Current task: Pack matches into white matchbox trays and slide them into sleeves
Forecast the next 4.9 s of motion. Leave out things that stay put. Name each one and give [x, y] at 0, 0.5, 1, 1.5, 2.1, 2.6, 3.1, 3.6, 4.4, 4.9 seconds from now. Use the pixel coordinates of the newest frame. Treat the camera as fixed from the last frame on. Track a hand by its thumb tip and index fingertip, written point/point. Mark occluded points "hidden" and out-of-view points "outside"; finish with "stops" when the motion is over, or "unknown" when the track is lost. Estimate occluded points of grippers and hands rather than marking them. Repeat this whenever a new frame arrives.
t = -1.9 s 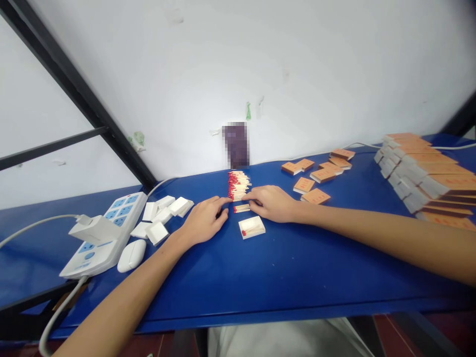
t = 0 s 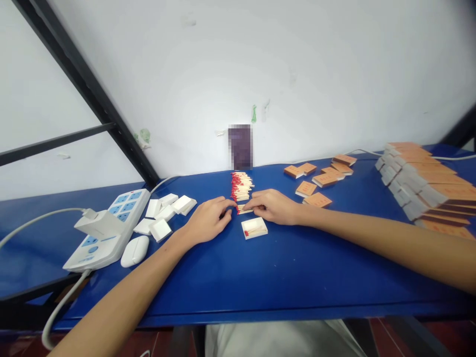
left hand: [231, 211]/[237, 208] [230, 212]/[237, 208] [230, 213]/[238, 208] [226, 210]/[235, 201] [228, 210]/[237, 201] [230, 211]/[239, 203] [241, 213]/[239, 207] stops
right hand: [255, 208]/[241, 210] [253, 207]/[242, 209] [253, 207]/[242, 208] [253, 203]/[242, 200] [253, 204]/[242, 202] [253, 204]/[245, 205] [247, 211]/[248, 213] [249, 210]/[251, 214] [251, 208]/[248, 211] [249, 208]/[245, 209]

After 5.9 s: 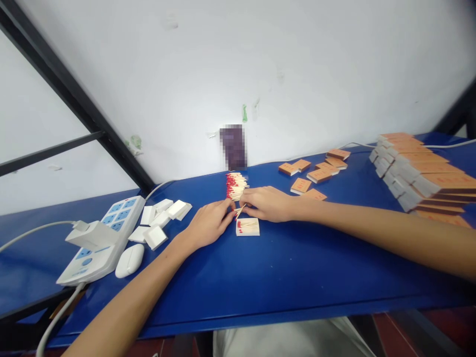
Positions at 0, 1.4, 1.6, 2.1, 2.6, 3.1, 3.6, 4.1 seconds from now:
left hand: [235, 212]/[233, 215] [239, 210]/[238, 214] [237, 209]/[240, 214] [240, 211]/[241, 213] [246, 240]/[241, 225] [235, 209]/[237, 206] [235, 212]/[232, 213] [234, 211]/[231, 214]

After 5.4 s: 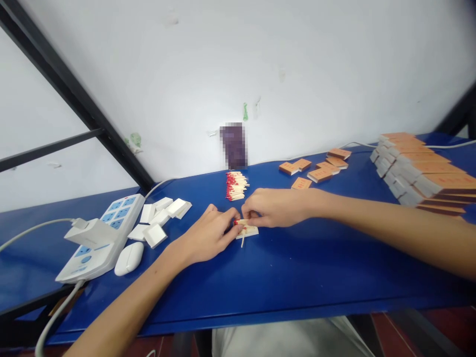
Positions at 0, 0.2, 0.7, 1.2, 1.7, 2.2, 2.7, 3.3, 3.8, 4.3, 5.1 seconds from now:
single red-tipped match: [243, 240] [243, 240] [243, 240] [243, 240] [243, 240] [243, 240] [256, 245] [254, 209] [244, 218] [243, 215] [245, 219]
left hand: [244, 226]/[236, 229] [238, 228]/[237, 225] [244, 241]/[253, 237] [241, 234]/[240, 225] [240, 235]/[241, 224] [239, 236]/[245, 221] [240, 231]/[244, 229] [239, 231]/[241, 222] [239, 231]/[235, 227] [239, 231]/[239, 221] [240, 233]/[241, 223]
right hand: [250, 223]/[258, 228] [253, 223]/[262, 229] [255, 221]/[256, 228] [252, 225]/[252, 228] [249, 222]/[250, 223] [251, 221]/[252, 224] [260, 244]/[256, 243] [260, 210]/[248, 214] [250, 220]/[250, 221] [249, 218]/[249, 219] [252, 221]/[254, 220]

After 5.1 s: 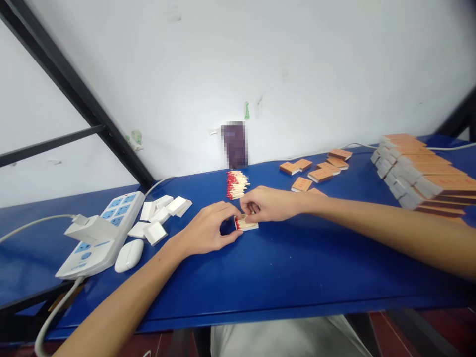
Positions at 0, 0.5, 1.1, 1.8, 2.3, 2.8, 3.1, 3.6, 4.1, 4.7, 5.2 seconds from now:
small bunch of red-tipped matches: hidden hidden [238, 199] [239, 204] stops
left hand: [240, 231]/[242, 221] [243, 236]/[243, 223] [227, 206]/[230, 201] [227, 210]/[233, 200] [228, 210]/[233, 204] [232, 208]/[233, 208] [232, 208]/[233, 209] [231, 208]/[231, 210] [231, 206]/[232, 207] [231, 205]/[232, 208] [226, 210]/[228, 211]
right hand: [252, 219]/[254, 219] [249, 201]/[241, 199] [248, 202]/[238, 200] [248, 203]/[240, 203] [249, 202]/[238, 199] [250, 202]/[241, 201] [247, 202]/[247, 204] [247, 201]/[249, 203] [246, 205]/[247, 206] [248, 204]/[246, 208] [254, 206]/[252, 208]

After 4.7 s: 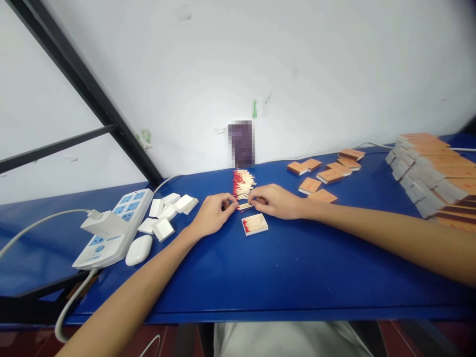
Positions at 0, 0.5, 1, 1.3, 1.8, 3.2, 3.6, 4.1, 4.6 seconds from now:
left hand: [237, 204]/[238, 207] [232, 209]/[234, 210] [233, 209]/[235, 210] [233, 209]/[235, 210] [234, 208]/[236, 203] [233, 204]/[240, 203] [231, 205]/[238, 198] [231, 205]/[238, 201] [232, 206]/[240, 197]
right hand: [255, 204]/[252, 207] [260, 206]/[258, 208] [255, 207]/[259, 209] [255, 206]/[256, 207] [257, 203]/[251, 205] [257, 201]/[246, 200] [256, 202]/[245, 202] [256, 201]/[244, 200] [256, 202]/[240, 196]

